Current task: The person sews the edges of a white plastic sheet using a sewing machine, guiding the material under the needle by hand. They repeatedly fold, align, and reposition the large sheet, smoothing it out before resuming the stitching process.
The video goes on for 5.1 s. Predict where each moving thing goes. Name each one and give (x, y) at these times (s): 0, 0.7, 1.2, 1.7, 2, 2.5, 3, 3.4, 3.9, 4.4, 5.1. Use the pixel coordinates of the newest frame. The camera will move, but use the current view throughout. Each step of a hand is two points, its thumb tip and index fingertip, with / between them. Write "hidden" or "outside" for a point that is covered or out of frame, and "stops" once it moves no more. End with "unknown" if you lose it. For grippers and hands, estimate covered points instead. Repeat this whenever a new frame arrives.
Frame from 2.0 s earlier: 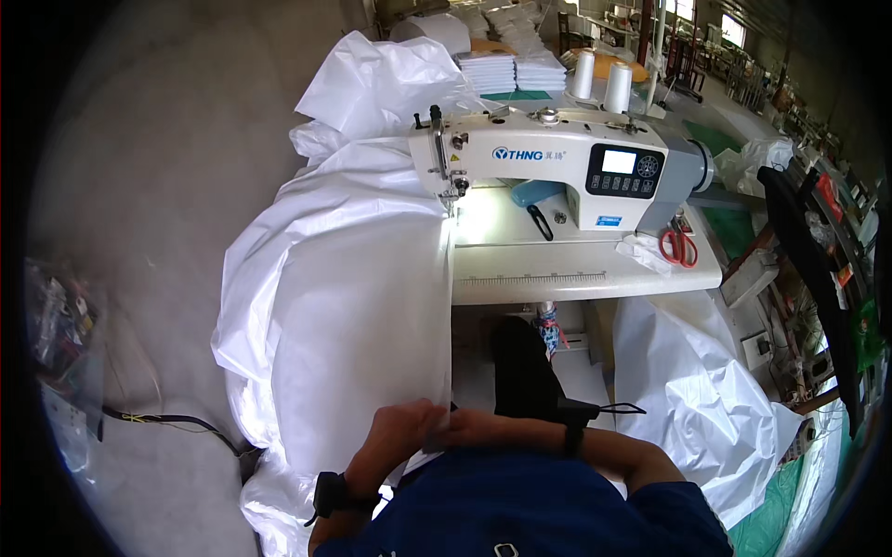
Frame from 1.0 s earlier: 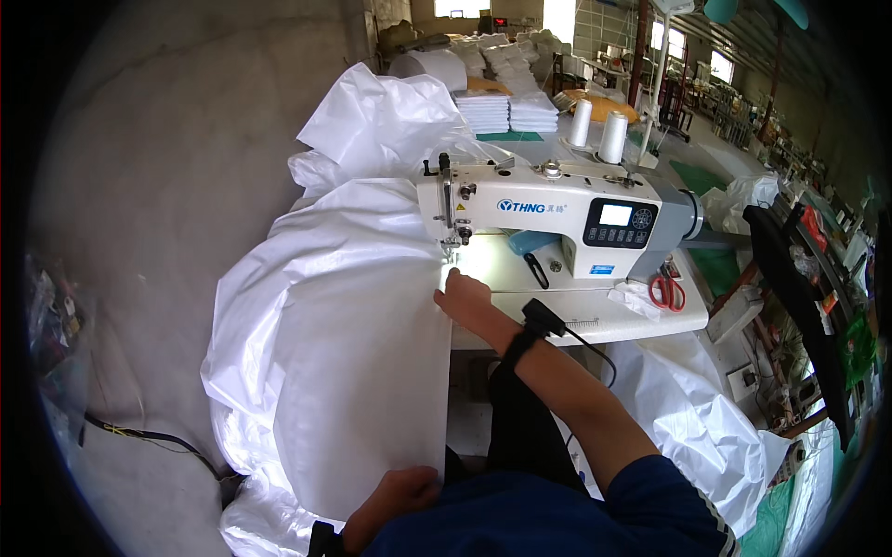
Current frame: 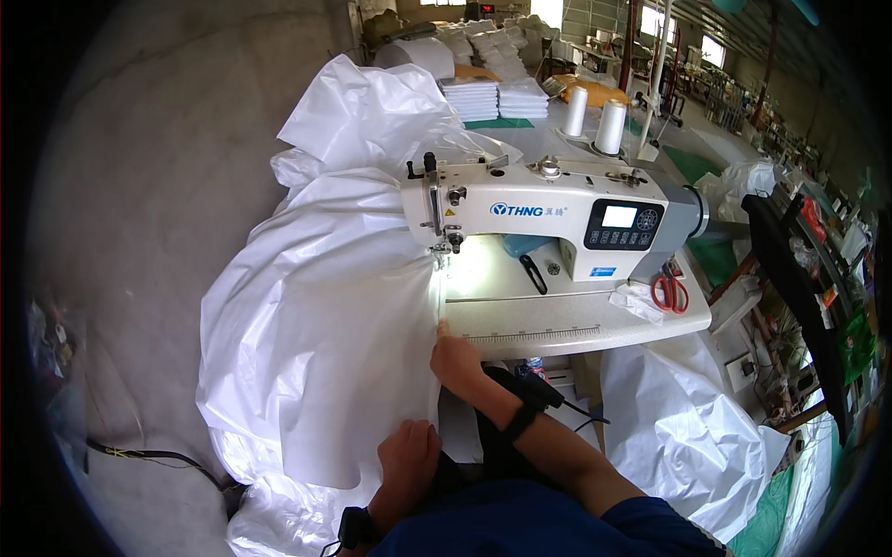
large white plastic sheet: (332, 313) (332, 318) (329, 326) (332, 307) (330, 288) (328, 297) (329, 302) (327, 305) (328, 317) (304, 325) (330, 311)
left hand: (430, 433)/(427, 433) (440, 389)/(433, 392) (450, 396)/(446, 399) (348, 345)/(336, 326) (343, 306)/(339, 292) (341, 265)/(338, 260) (351, 332)/(339, 313) (347, 311)/(340, 298) (407, 388)/(403, 382) (454, 402)/(447, 405) (360, 346)/(340, 330)
right hand: (442, 350)/(450, 320) (384, 437)/(374, 441) (443, 341)/(452, 318) (443, 340)/(447, 314) (440, 308)/(446, 298) (433, 362)/(450, 354) (394, 427)/(376, 415) (432, 448)/(437, 435) (446, 392)/(443, 388) (471, 408)/(473, 419) (444, 335)/(448, 313)

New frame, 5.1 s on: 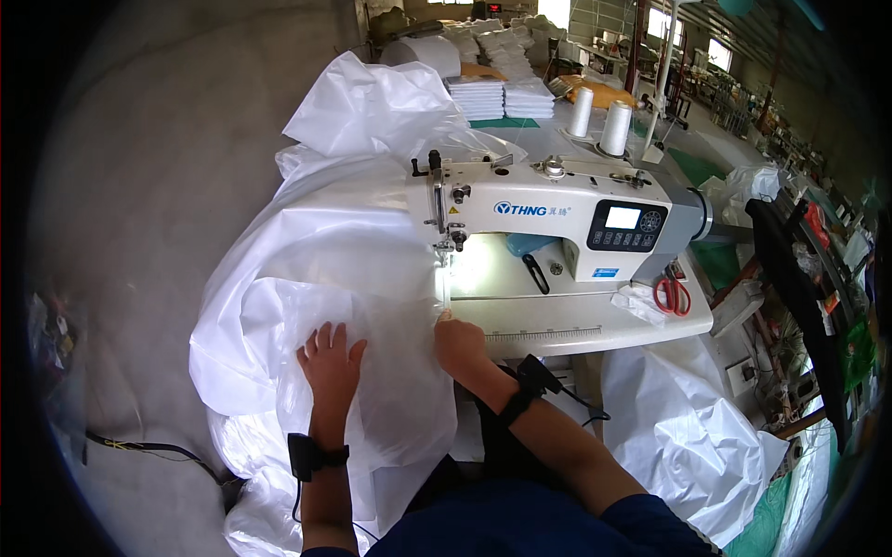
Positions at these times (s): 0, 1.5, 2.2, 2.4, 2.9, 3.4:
large white plastic sheet: (332, 306) (367, 206) (376, 202) stops
left hand: (361, 342)/(342, 326) (341, 315)/(339, 302) (399, 348)/(390, 322) (398, 347)/(386, 319) (376, 326)/(362, 293) (410, 395)/(390, 380)
right hand: (446, 332)/(450, 311) (409, 413)/(409, 413) (425, 413)/(424, 405) (419, 414)/(419, 406) (415, 416)/(412, 410) (416, 406)/(410, 405)

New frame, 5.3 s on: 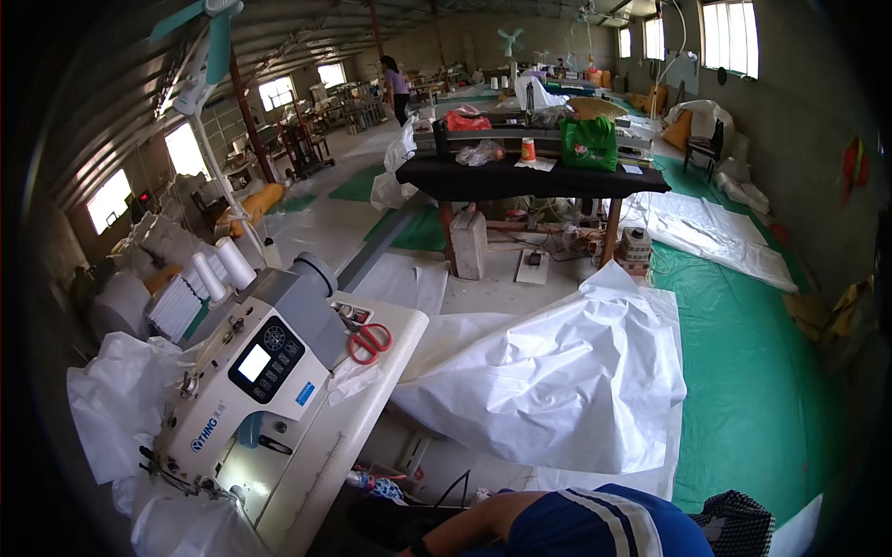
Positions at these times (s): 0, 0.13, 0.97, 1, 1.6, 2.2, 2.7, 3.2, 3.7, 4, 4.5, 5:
large white plastic sheet: (167, 504) (168, 505) (169, 505) (170, 506) (164, 503) (163, 499) (165, 499) (168, 506) (176, 517) outside outside outside
right hand: outside outside outside outside outside outside outside outside outside outside outside outside/(308, 546)

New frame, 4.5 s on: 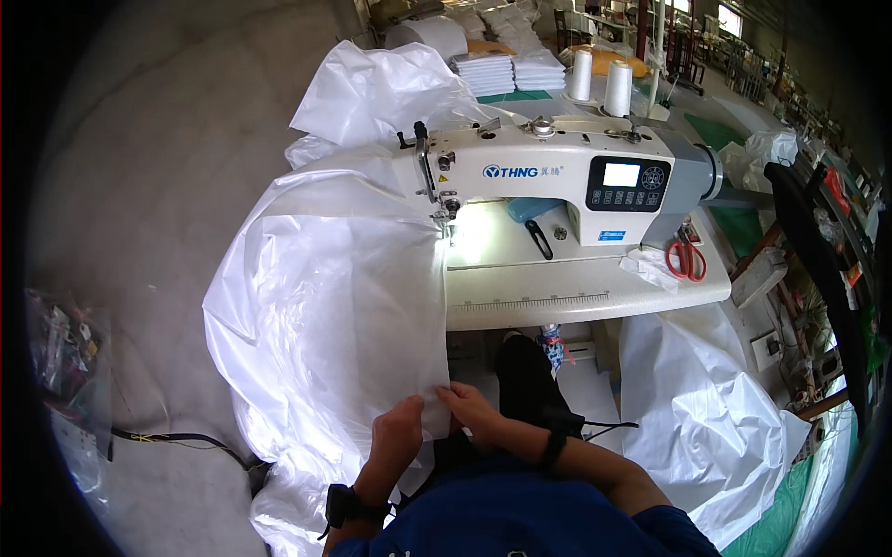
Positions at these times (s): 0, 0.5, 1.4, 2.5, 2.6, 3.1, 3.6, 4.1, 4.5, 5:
large white plastic sheet: (332, 292) (331, 294) (332, 276) (334, 292) (333, 295) (338, 287) (335, 284) (309, 309) (329, 306) (327, 285)
left hand: (416, 410)/(418, 406) (414, 407)/(407, 392) (360, 275)/(353, 260) (446, 426)/(437, 415) (454, 429)/(440, 411) (450, 404)/(449, 401) (417, 430)/(418, 409) (129, 403)/(121, 392) (289, 356)/(276, 335) (454, 437)/(456, 431)
right hand: (438, 387)/(430, 394) (452, 358)/(461, 327) (447, 293)/(452, 266) (469, 402)/(460, 401) (467, 407)/(458, 404) (468, 409)/(457, 404) (461, 374)/(445, 369) (430, 410)/(420, 407) (454, 414)/(448, 410) (448, 412)/(437, 407)

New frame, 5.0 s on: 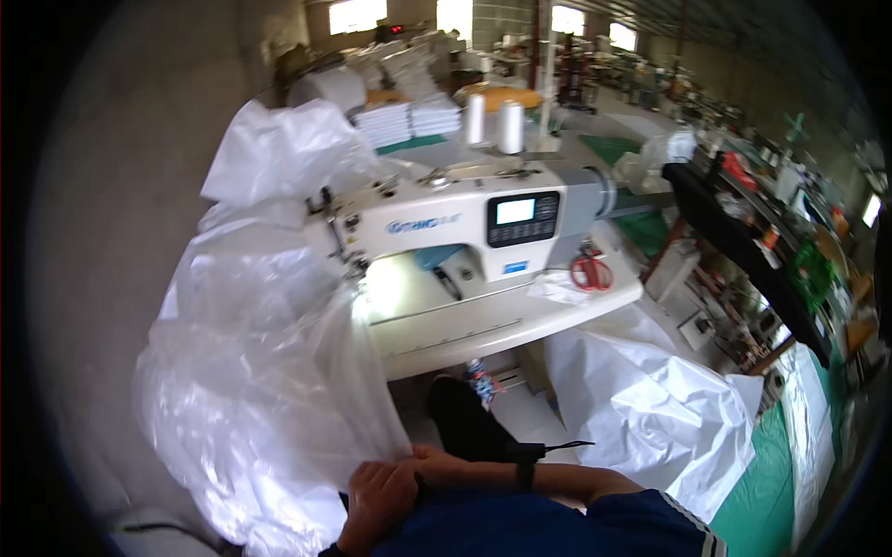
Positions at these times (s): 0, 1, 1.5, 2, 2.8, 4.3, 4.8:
large white plastic sheet: (258, 355) (262, 383) (248, 396) (244, 381) (239, 358) (266, 314) (253, 357)
left hand: (410, 479)/(410, 473) (421, 507)/(430, 496) (294, 469)/(285, 455) (309, 396)/(293, 391) (149, 399)/(132, 371) (246, 327)/(241, 319) (317, 418)/(312, 405)
right hand: (398, 459)/(386, 456) (406, 469)/(394, 463) (399, 469)/(387, 463) (396, 472)/(384, 467) (383, 484)/(371, 480) (350, 471)/(345, 479) (391, 435)/(383, 431)

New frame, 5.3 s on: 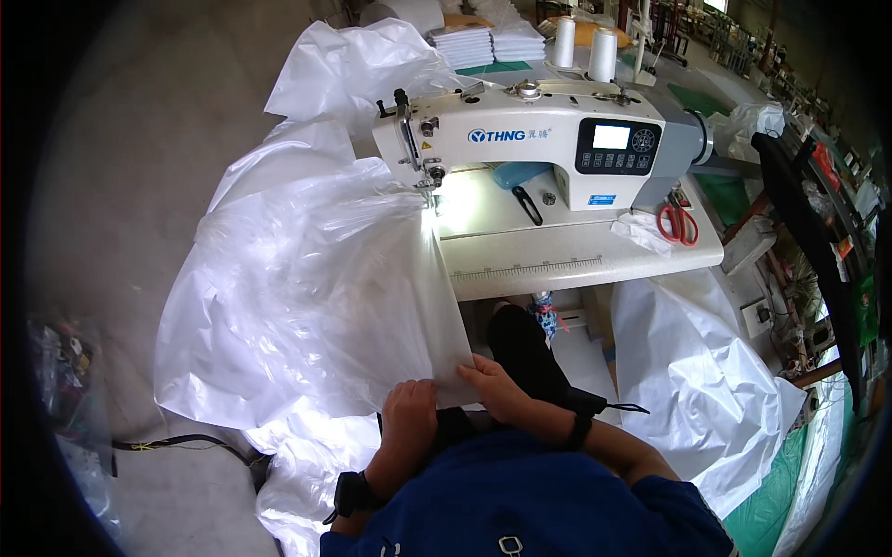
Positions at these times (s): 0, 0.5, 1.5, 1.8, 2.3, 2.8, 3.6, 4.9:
large white plastic sheet: (307, 272) (301, 269) (294, 259) (288, 254) (290, 232) (287, 226) (332, 177) (300, 222)
left hand: (441, 396)/(428, 386) (478, 411)/(475, 400) (287, 349)/(285, 330) (291, 305)/(290, 288) (300, 259)/(301, 251) (374, 241)/(387, 222) (411, 229)/(416, 220) (423, 224)/(421, 218)
right hand: (460, 365)/(447, 361) (462, 361)/(452, 356) (453, 341)/(448, 302) (447, 296)/(444, 269) (440, 248)/(440, 228) (444, 242)/(438, 232) (430, 224)/(436, 223) (436, 223)/(437, 206)

